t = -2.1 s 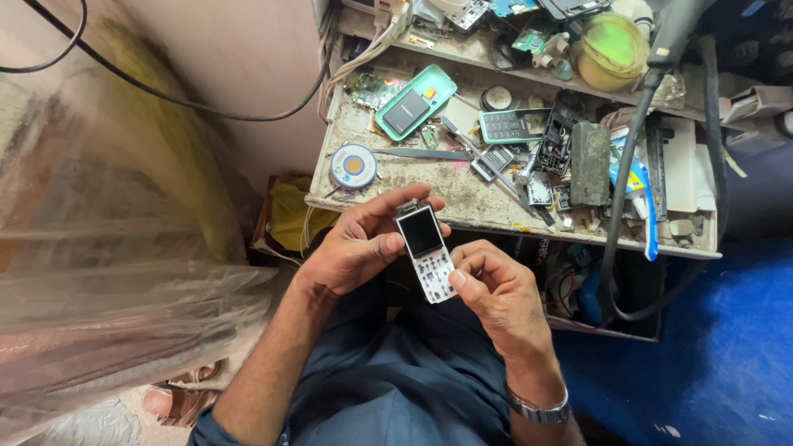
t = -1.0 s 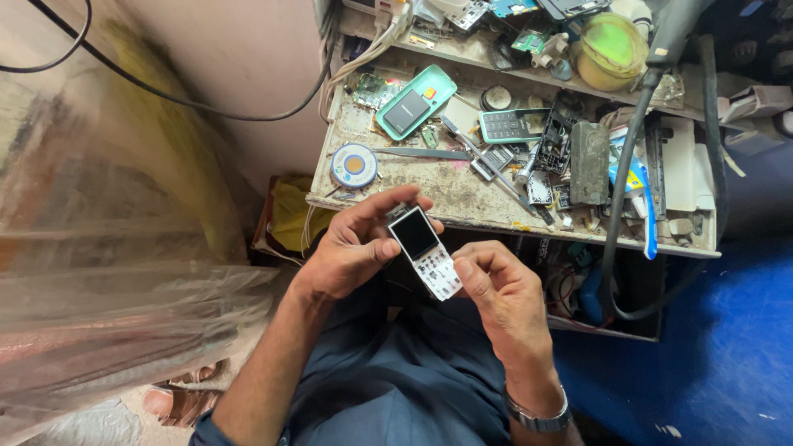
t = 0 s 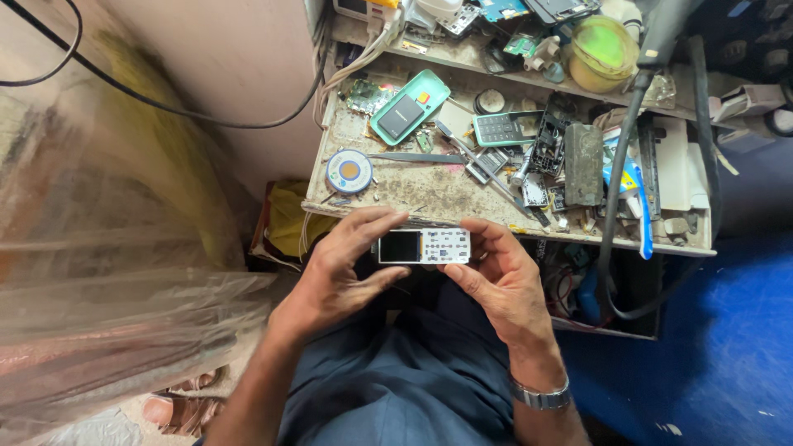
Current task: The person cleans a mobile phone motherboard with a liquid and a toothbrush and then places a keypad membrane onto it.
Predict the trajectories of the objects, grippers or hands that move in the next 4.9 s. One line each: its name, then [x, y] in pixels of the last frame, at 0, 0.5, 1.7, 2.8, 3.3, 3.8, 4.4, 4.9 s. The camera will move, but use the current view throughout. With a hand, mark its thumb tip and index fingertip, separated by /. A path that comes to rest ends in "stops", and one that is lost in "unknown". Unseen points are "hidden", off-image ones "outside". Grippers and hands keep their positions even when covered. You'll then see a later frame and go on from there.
phone motherboard with screen: [423, 247] [418, 248] [416, 189] stops
white keypad membrane: [446, 247] [441, 247] [435, 188] [430, 189] [435, 196] stops
left hand: [405, 277]/[404, 214] [421, 278]/[423, 224] [418, 210]/[418, 163] [412, 218]/[418, 167] stops
right hand: [451, 269]/[459, 224] [449, 271]/[456, 227] [447, 207]/[458, 181] [429, 203]/[444, 202] [434, 204]/[449, 193] [444, 192]/[447, 197] [446, 197]/[447, 202] [450, 197]/[450, 200]

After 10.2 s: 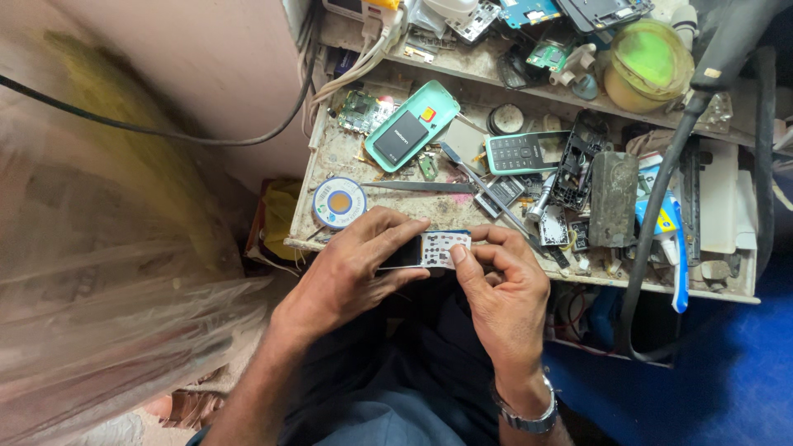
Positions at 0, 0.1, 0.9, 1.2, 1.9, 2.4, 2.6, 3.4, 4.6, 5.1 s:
white keypad membrane: [446, 250] [446, 252] [448, 251] [446, 250] [446, 250] [453, 254] [465, 250] [452, 252] [446, 250] [446, 249]
left hand: [422, 281]/[428, 220] [422, 281]/[428, 220] [422, 281]/[427, 220] [423, 281]/[427, 219] [422, 280]/[428, 220] [419, 280]/[428, 221] [420, 281]/[428, 220] [422, 280]/[423, 218] [423, 283]/[414, 230] [423, 282]/[414, 229]
right hand: [456, 249]/[456, 251] [458, 251]/[457, 253] [460, 251]/[457, 249] [458, 251]/[456, 249] [456, 250]/[455, 250] [465, 254]/[464, 254] [476, 250]/[476, 249] [463, 252]/[463, 254] [459, 253]/[460, 254] [459, 250]/[457, 250]

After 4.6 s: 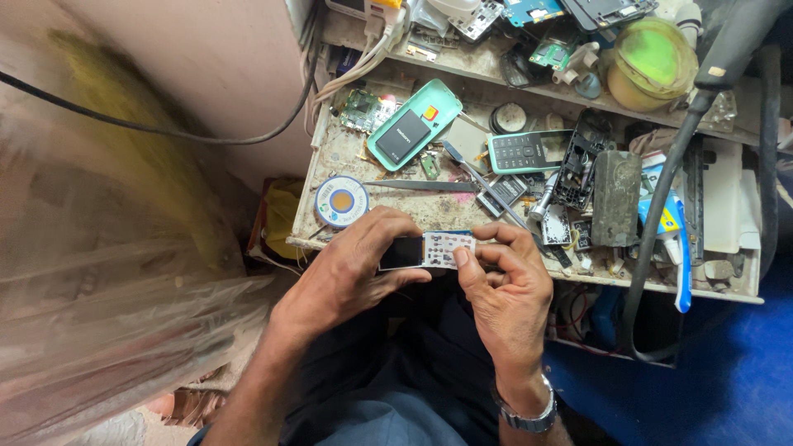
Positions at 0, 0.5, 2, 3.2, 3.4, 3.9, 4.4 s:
right hand: [461, 253]/[462, 254] [461, 250]/[459, 250] [456, 249]/[458, 254] [453, 250]/[457, 252] [453, 252]/[457, 254] [448, 251]/[459, 252] [440, 250]/[463, 254]

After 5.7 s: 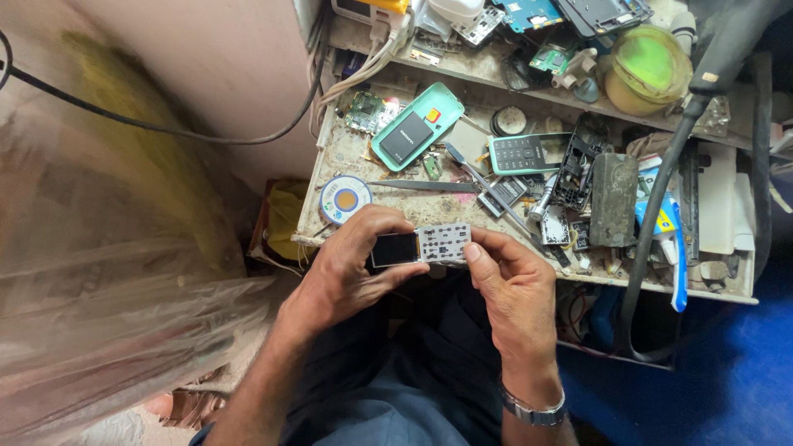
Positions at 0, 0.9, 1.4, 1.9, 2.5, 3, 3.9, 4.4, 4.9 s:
phone motherboard with screen: [419, 247] [419, 251] [422, 254] [426, 258] [429, 252] [450, 256] [443, 246] [439, 245] [446, 254]
white keypad membrane: [444, 243] [445, 249] [447, 250] [449, 251] [450, 234] [459, 231] [447, 241] [441, 245] [452, 234]
left hand: [423, 272]/[406, 225] [433, 250]/[427, 222] [437, 264]/[439, 240] [433, 248]/[444, 237] [430, 239]/[440, 227] [445, 252]/[443, 241] [441, 242]/[436, 228] [436, 244]/[430, 222] [441, 256]/[430, 214]
right hand: [469, 251]/[464, 230] [468, 253]/[464, 233] [469, 253]/[465, 238] [472, 253]/[466, 234] [477, 253]/[476, 218] [461, 246]/[483, 209] [460, 251]/[474, 249] [453, 254]/[461, 250] [466, 238]/[477, 222]

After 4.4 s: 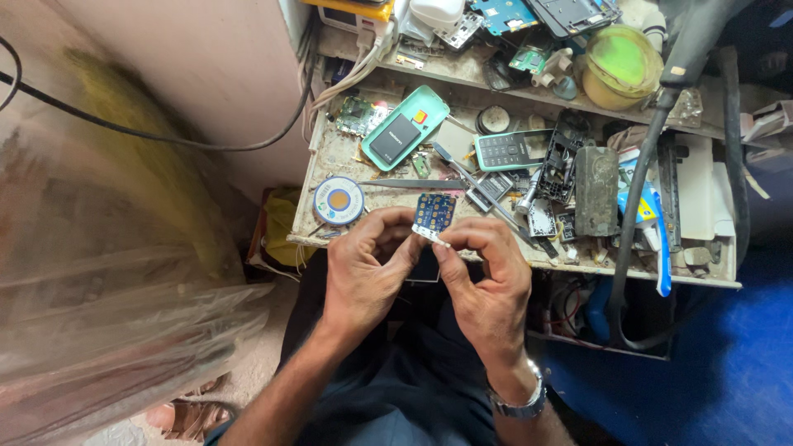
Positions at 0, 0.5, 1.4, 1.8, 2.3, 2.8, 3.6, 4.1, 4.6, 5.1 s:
left hand: [425, 235]/[419, 214] [431, 246]/[419, 207] [428, 248]/[428, 217] [425, 244]/[425, 216] [423, 244]/[422, 218] [422, 246]/[419, 221] [423, 250]/[420, 222] stops
right hand: [441, 244]/[449, 240] [454, 228]/[464, 213] [449, 228]/[462, 215] [446, 231]/[457, 221] [440, 236]/[453, 231] [438, 239]/[452, 236] [444, 229]/[451, 228] stops

